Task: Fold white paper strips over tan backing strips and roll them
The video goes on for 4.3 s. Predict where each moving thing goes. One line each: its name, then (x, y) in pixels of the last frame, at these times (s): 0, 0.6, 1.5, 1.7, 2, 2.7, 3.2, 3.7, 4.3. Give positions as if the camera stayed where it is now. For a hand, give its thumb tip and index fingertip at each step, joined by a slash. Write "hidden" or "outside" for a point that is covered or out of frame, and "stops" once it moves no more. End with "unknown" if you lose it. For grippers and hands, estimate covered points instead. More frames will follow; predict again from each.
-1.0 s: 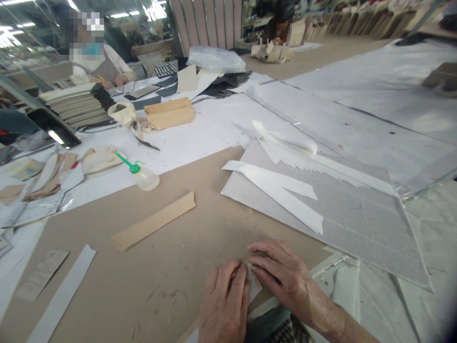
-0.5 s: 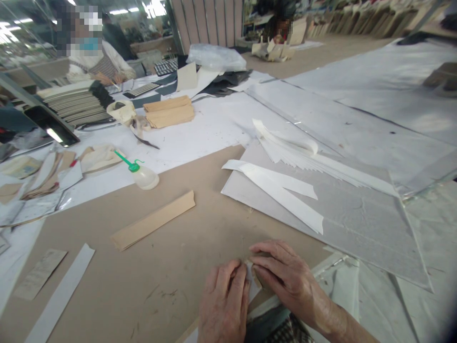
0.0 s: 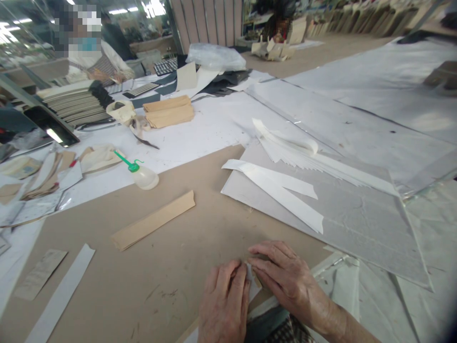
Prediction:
right hand: (258, 267)/(248, 263) (262, 273)/(246, 265) (259, 271)/(246, 266) (259, 272)/(245, 265) (261, 272)/(245, 261) (264, 275)/(256, 272) (263, 273)/(255, 270) (262, 272)/(253, 270) (267, 279)/(251, 269)

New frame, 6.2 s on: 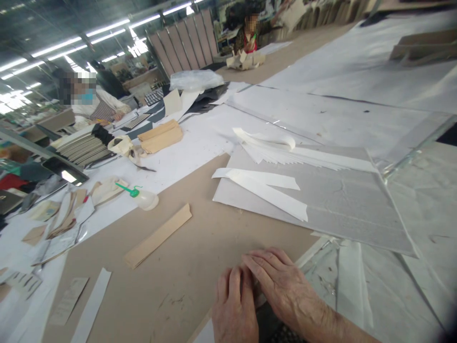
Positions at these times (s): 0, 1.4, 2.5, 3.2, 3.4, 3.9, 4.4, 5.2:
left hand: (243, 288)/(247, 269) (239, 273)/(245, 265) (241, 269)/(246, 258) (238, 266)/(243, 270) (237, 269)/(240, 261) (245, 268)/(247, 260) (247, 265)/(245, 259) (239, 271)/(246, 258)
right hand: (260, 276)/(241, 261) (261, 278)/(245, 266) (260, 276)/(248, 267) (259, 279)/(248, 269) (260, 278)/(248, 268) (261, 277)/(248, 267) (257, 278)/(248, 266) (262, 277)/(246, 263)

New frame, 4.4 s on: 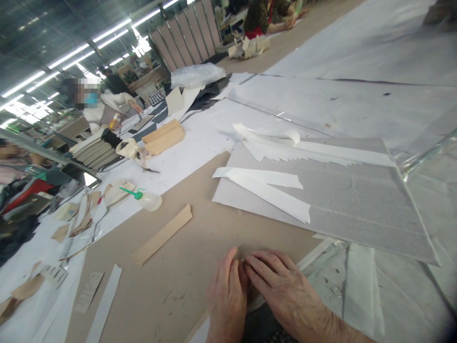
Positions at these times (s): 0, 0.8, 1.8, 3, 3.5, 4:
tan strip with white paper lining: (250, 286) (246, 286) (248, 285) (245, 286) (239, 336) outside
left hand: (243, 268)/(241, 261) (236, 273)/(242, 260) (239, 277)/(245, 260) (252, 304)/(239, 277) (235, 340)/(239, 327) outside
right hand: (253, 281)/(244, 268) (259, 280)/(243, 266) (260, 278)/(243, 263) (258, 275)/(241, 262) (267, 321)/(251, 303) outside

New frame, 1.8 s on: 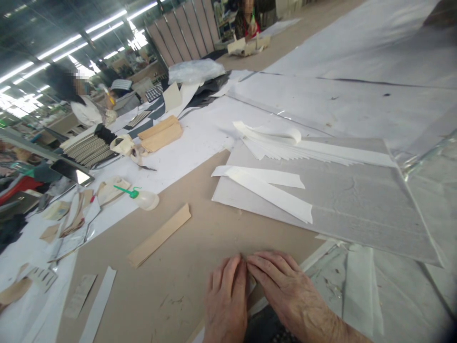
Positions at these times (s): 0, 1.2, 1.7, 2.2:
tan strip with white paper lining: (250, 288) (246, 289) outside outside
left hand: (240, 280)/(246, 262) (254, 307)/(241, 279) outside/(242, 333) outside
right hand: (262, 280)/(244, 265) (260, 277)/(242, 263) (274, 329)/(256, 309) outside

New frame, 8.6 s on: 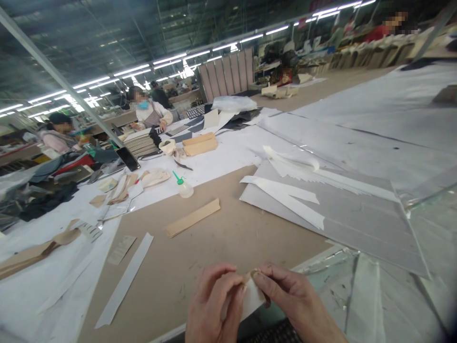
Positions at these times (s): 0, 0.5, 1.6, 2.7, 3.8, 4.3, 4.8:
tan strip with white paper lining: (251, 297) (252, 298) (256, 311) (262, 302) (257, 293) (257, 291) (258, 286)
left hand: (236, 287)/(242, 281) (241, 288)/(251, 282) (248, 285)/(253, 294) (250, 293)/(260, 284) (246, 291)/(254, 282) (248, 291)/(258, 284) (251, 286)/(259, 279)
right hand: (254, 273)/(254, 292) (253, 287)/(246, 292) (260, 287)/(264, 300) (261, 286)/(258, 295) (260, 285)/(257, 296) (261, 286)/(260, 297) (263, 279)/(262, 291)

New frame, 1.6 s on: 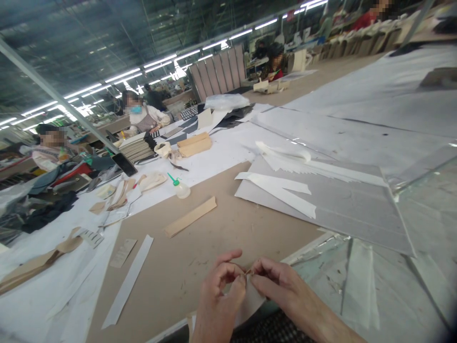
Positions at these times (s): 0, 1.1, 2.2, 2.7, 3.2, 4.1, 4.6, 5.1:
tan strip with white paper lining: (249, 297) (254, 289) (250, 281) (250, 279) (251, 274) (252, 284) (253, 283) (249, 284)
left hand: (241, 275)/(246, 282) (243, 281)/(251, 272) (239, 280)/(247, 271) (241, 280)/(249, 272) (244, 275)/(251, 267) (239, 279)/(247, 277) (242, 279)/(248, 272) (242, 285)/(251, 279)
right hand: (252, 275)/(257, 287) (253, 274)/(252, 283) (253, 273)/(251, 284) (253, 274)/(253, 284) (256, 268)/(255, 279) (253, 273)/(245, 275) (252, 272)/(247, 278) (253, 277)/(251, 285)

